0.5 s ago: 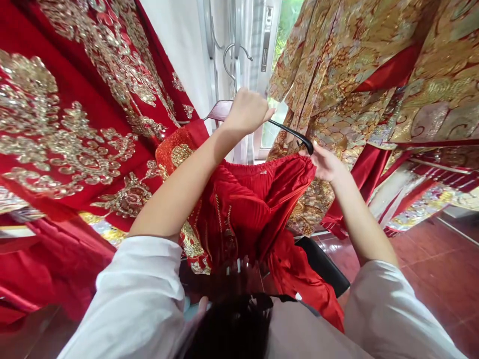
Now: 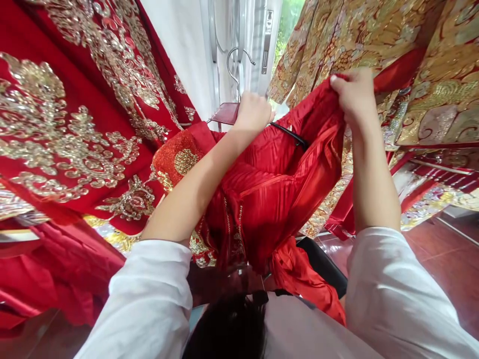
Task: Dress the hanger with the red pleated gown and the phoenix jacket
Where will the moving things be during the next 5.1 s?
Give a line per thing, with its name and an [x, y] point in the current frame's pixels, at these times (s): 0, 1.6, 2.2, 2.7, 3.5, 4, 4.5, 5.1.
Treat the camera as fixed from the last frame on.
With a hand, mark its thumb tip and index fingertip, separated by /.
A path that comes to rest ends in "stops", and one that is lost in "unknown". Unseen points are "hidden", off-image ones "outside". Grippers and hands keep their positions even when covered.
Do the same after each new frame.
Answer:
red pleated gown: [254, 194] [240, 196] [241, 197] [237, 200] [239, 192] [236, 192] [238, 196] [243, 197]
left hand: [271, 113]/[264, 116] [201, 121]/[197, 139] [182, 124]/[175, 148] [192, 138]/[191, 143] [211, 133]/[205, 123] [241, 252]/[239, 236] [270, 125]/[268, 127] [266, 124]/[262, 129]
right hand: [330, 80]/[334, 93] [281, 135]/[277, 127] [288, 134]/[283, 136] [281, 138]/[276, 141] [278, 130]/[277, 128] [286, 146]/[289, 133] [280, 129]/[281, 133] [280, 164]/[281, 154]

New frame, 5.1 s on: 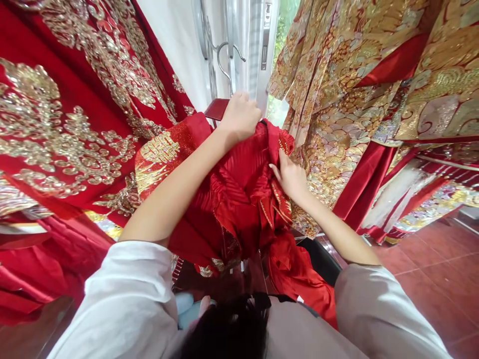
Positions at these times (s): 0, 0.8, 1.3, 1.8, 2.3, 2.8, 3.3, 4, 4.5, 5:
red pleated gown: [239, 194] [234, 195] [231, 195] [230, 191] [230, 190] [229, 191] [230, 194] [232, 188] stops
left hand: [261, 121]/[258, 125] [257, 124]/[263, 113] [195, 125]/[196, 130] [196, 113]/[191, 130] [201, 145]/[198, 142] [192, 116]/[189, 122] [218, 190]/[218, 167] [230, 219]/[233, 221] [217, 233]/[220, 229] [242, 238]/[241, 240]

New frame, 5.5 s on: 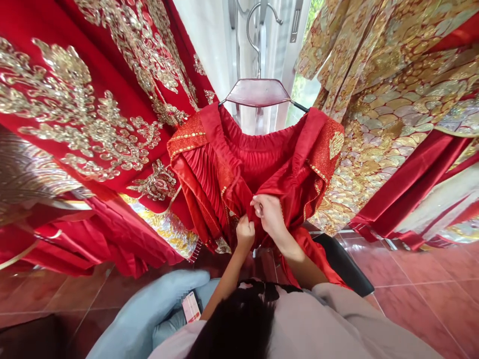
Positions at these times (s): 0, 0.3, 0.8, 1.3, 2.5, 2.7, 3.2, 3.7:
left hand: [250, 220]/[255, 220] [252, 213]/[244, 203] [246, 197]/[246, 193] [253, 198]/[253, 198] [184, 98]/[194, 107] [196, 112]/[204, 115] [211, 111]/[206, 118] [251, 164]/[252, 142]
right hand: [253, 200]/[252, 208] [251, 194]/[248, 202] [250, 192]/[246, 197] [256, 183]/[254, 184] [334, 87]/[326, 105] [337, 71]/[323, 88] [315, 110]/[308, 111] [283, 147]/[276, 132]

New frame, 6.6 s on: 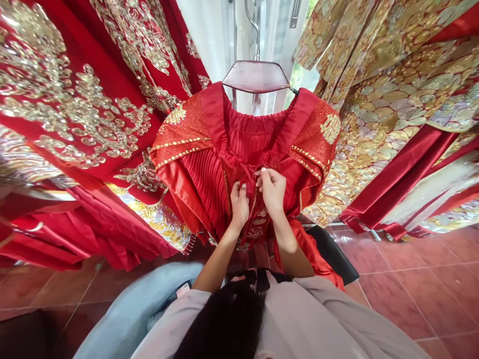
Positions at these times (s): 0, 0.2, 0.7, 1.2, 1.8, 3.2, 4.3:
right hand: [263, 168]/[255, 177] [275, 176]/[271, 177] [255, 174]/[259, 173] [255, 182]/[253, 191] [245, 187]/[245, 190] [248, 190]/[249, 193] [308, 140]/[306, 133]

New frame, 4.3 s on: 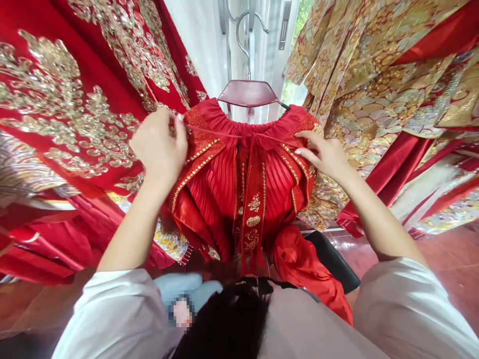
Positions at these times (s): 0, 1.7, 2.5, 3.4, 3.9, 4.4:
left hand: [186, 121]/[179, 125] [252, 141]/[257, 138] [229, 113]/[230, 119] [238, 140]/[237, 141] [238, 132]/[236, 136] [235, 140]/[229, 143]
right hand: [298, 146]/[297, 140] [263, 135]/[269, 134] [262, 133]/[258, 140] [262, 138]/[261, 142] [264, 126]/[266, 130] [267, 128]/[271, 131]

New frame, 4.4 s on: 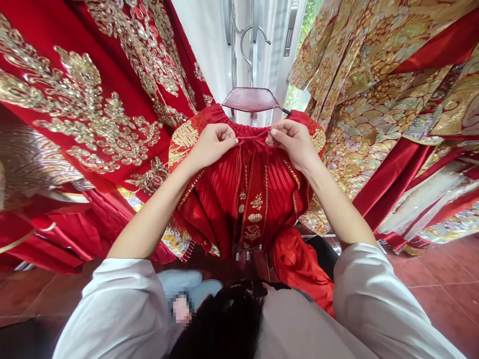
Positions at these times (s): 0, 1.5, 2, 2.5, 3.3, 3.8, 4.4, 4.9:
red pleated gown: [249, 184] [247, 180] [247, 178] [249, 169] [251, 164] stops
red phoenix jacket: [301, 264] [301, 264] [301, 264] [301, 264] [314, 258] [300, 256] [242, 233] [237, 221]
left hand: [236, 142]/[230, 145] [206, 118]/[204, 131] [211, 103]/[198, 122] [207, 140]/[188, 118] [268, 239]/[272, 241] [279, 258]/[276, 260] [235, 228]/[217, 224] [211, 223]/[197, 220]
right hand: [267, 131]/[270, 135] [306, 112]/[305, 123] [298, 107]/[305, 125] [321, 176]/[317, 179] [290, 257]/[287, 261] [254, 275]/[253, 284] [265, 223]/[260, 210] [285, 183]/[275, 173]

